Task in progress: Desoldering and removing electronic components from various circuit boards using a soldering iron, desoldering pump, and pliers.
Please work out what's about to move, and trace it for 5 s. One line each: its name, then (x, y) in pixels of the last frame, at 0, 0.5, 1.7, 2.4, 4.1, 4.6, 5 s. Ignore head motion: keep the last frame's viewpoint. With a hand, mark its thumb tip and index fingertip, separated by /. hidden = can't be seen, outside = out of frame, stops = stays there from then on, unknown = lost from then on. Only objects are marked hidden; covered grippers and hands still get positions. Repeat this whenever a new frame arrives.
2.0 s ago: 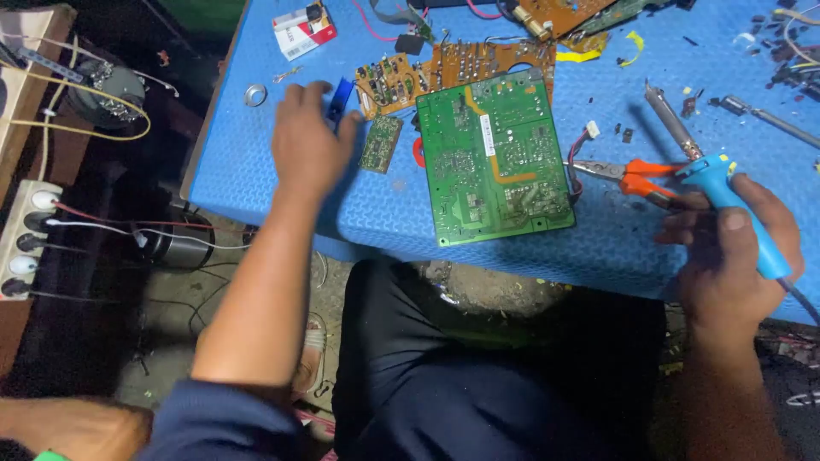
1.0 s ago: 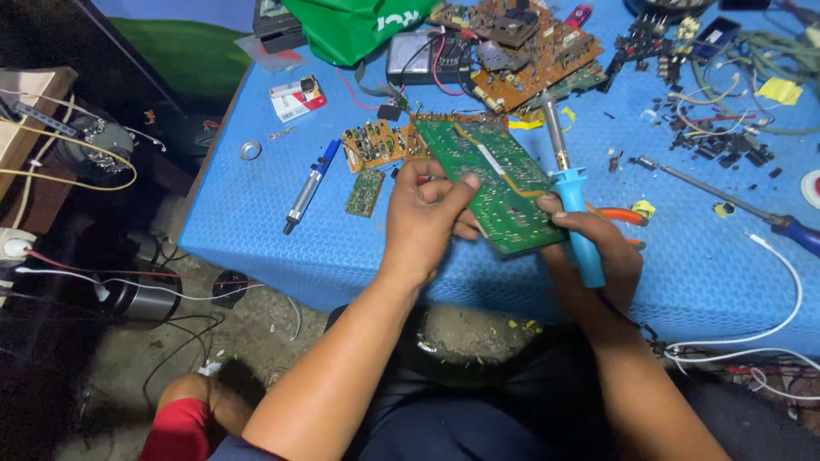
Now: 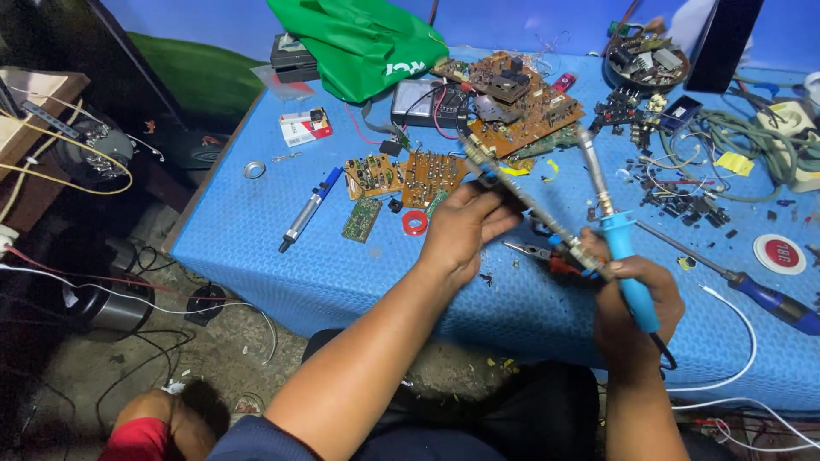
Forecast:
large green circuit board: (536, 211) (497, 240) (501, 229) (502, 226) (557, 109) (575, 128) (520, 193)
soldering iron with light blue handle: (618, 233) (615, 216) (554, 251) (560, 237) (618, 122) (630, 140) (579, 199)
left hand: (500, 192)/(501, 187) (482, 217)/(476, 194) (476, 234)/(472, 208) (487, 228)/(476, 222) unknown
right hand: (603, 267)/(616, 273) (548, 329)/(605, 241) (548, 288)/(531, 278) (550, 274)/(529, 263) (615, 144)/(589, 146) (615, 167)/(607, 158) (563, 254)/(546, 232)

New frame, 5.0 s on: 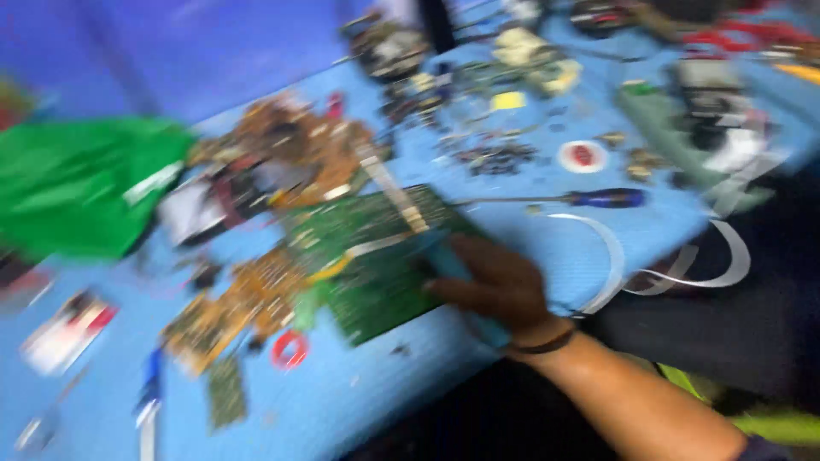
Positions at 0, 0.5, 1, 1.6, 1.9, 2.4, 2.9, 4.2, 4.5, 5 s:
large green circuit board: (378, 260) (393, 298) (404, 302) (396, 314) (393, 306) (408, 311) (401, 289) (362, 291) (355, 325) (349, 328)
soldering iron with light blue handle: (433, 246) (438, 295) (438, 302) (435, 317) (456, 282) (481, 273) (477, 261) (405, 290) (400, 318) (427, 316)
right hand: (452, 308)/(425, 293) (451, 341)/(427, 336) (452, 339)/(427, 344) (447, 349)/(424, 357) (460, 322)/(444, 321) (480, 314)/(488, 298) (464, 302)/(479, 280) (417, 333)/(395, 329) (410, 358)/(396, 358) (459, 347)/(444, 306)

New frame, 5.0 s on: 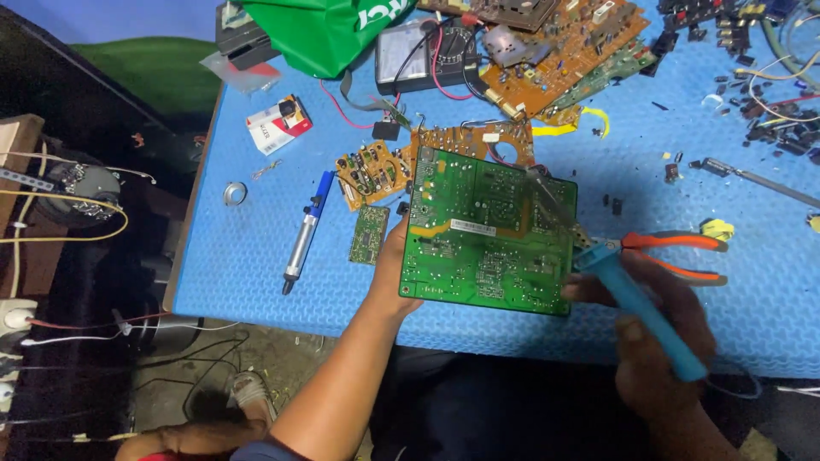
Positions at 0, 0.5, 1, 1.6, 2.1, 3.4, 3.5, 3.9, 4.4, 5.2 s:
large green circuit board: (489, 230) (495, 230) (500, 236) (504, 233) (503, 233) (506, 234) stops
soldering iron with light blue handle: (600, 261) (616, 262) (598, 264) (567, 275) (560, 273) (559, 275) (556, 274) (551, 273) (544, 278) (580, 277)
left hand: (426, 230)/(450, 226) (416, 220)/(448, 207) (424, 230)/(431, 223) (431, 227)/(420, 222) (431, 228)/(417, 223) (432, 228)/(419, 223) (431, 228)/(420, 223) (431, 230)/(418, 223) (431, 229)/(428, 219) (436, 233)/(418, 227)
right hand: (627, 316)/(626, 260) (664, 300)/(640, 255) (639, 295)/(621, 256) (601, 305)/(589, 269) (592, 307)/(581, 270) (592, 306)/(580, 271) (590, 306)/(577, 272) (585, 303)/(571, 270) (576, 312)/(562, 279) (618, 305)/(600, 273)

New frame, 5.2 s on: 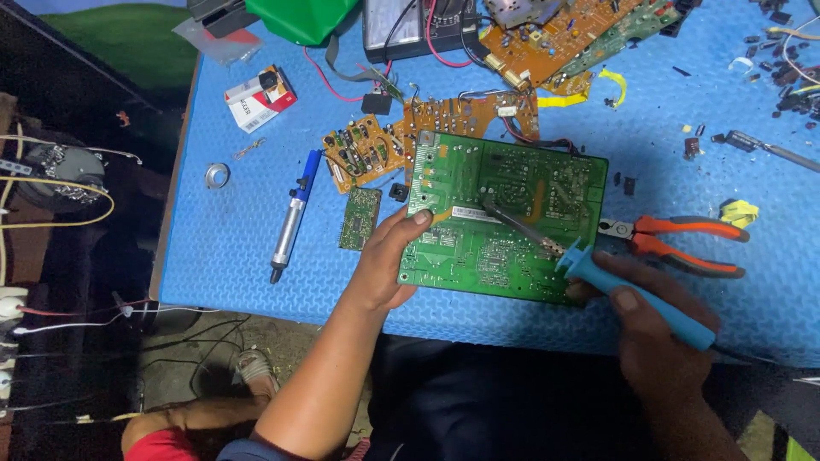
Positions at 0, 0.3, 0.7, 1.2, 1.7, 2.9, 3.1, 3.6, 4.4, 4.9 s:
large green circuit board: (504, 218) (501, 216) (503, 219) (507, 218) (511, 216) (509, 218) (509, 219) (509, 219) (508, 219) (527, 226)
soldering iron with light blue handle: (578, 262) (572, 261) (608, 239) (585, 231) (583, 233) (585, 228) (583, 229) (582, 229) (587, 230) (562, 248)
left hand: (424, 216)/(408, 208) (418, 218)/(413, 206) (423, 223)/(412, 208) (427, 226)/(440, 208) (426, 229)/(417, 212) (428, 222)/(428, 202) (427, 221)/(425, 201) (428, 220)/(433, 198) (408, 214)/(441, 202) (441, 231)/(481, 201)
right hand: (618, 293)/(600, 257) (613, 290)/(593, 254) (589, 296)/(609, 264) (533, 303)/(576, 251) (532, 303)/(577, 253) (534, 303)/(578, 243) (533, 302)/(578, 245) (534, 303)/(577, 244) (535, 304)/(584, 247) (522, 308)/(562, 280)

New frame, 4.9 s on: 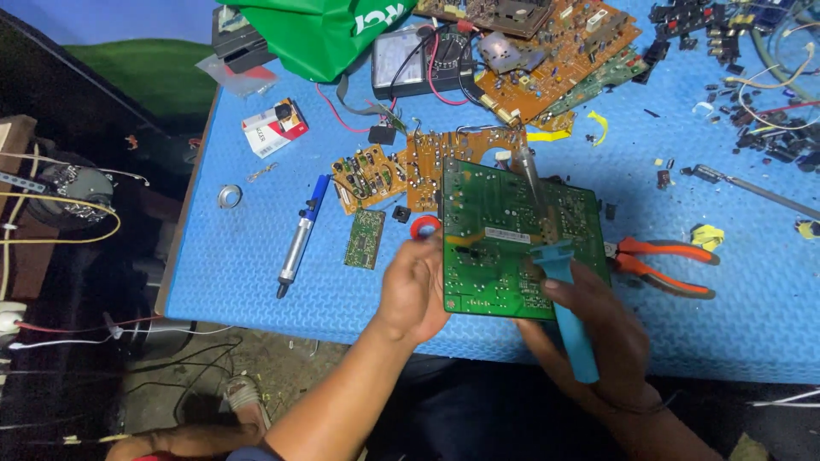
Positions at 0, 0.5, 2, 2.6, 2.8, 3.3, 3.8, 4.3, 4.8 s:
soldering iron with light blue handle: (555, 261) (552, 257) (543, 273) (604, 252) (582, 247) (555, 259) stops
left hand: (444, 246)/(481, 220) (488, 228)/(487, 214) (490, 252)/(485, 244) (452, 239)/(458, 246) (454, 242)/(456, 247) (470, 252)/(478, 242) (467, 252)/(473, 252) (461, 233)/(460, 250) (468, 243)/(469, 250)
right hand: (519, 317)/(555, 290) (524, 294)/(549, 281) (523, 312)/(542, 303) (625, 288)/(628, 260) (541, 318)/(577, 265) (527, 310)/(558, 273) (513, 319)/(548, 268) (535, 295)/(546, 281) (533, 294)/(548, 275)

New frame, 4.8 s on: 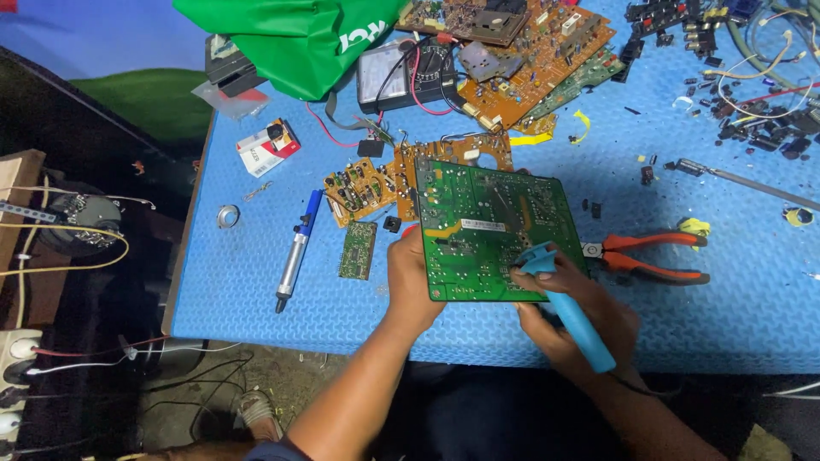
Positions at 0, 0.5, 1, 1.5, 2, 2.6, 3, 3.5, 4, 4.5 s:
soldering iron with light blue handle: (538, 261) (540, 260) (537, 263) (523, 263) (523, 270) (551, 275) (540, 295) (532, 297) stops
left hand: (457, 248)/(459, 254) (457, 243)/(463, 248) (457, 249)/(464, 247) (447, 242)/(453, 236) (424, 248)/(421, 236) (431, 256)/(409, 230) (433, 255)/(394, 270) (433, 258)/(415, 258) (434, 259)/(430, 249) (425, 259)/(415, 231)
right hand: (525, 295)/(536, 274) (527, 294)/(548, 273) (518, 293)/(544, 280) (509, 327)/(526, 267) (517, 323)/(528, 286) (573, 307)/(569, 268) (572, 319)/(556, 289) (563, 318)/(547, 291) stops

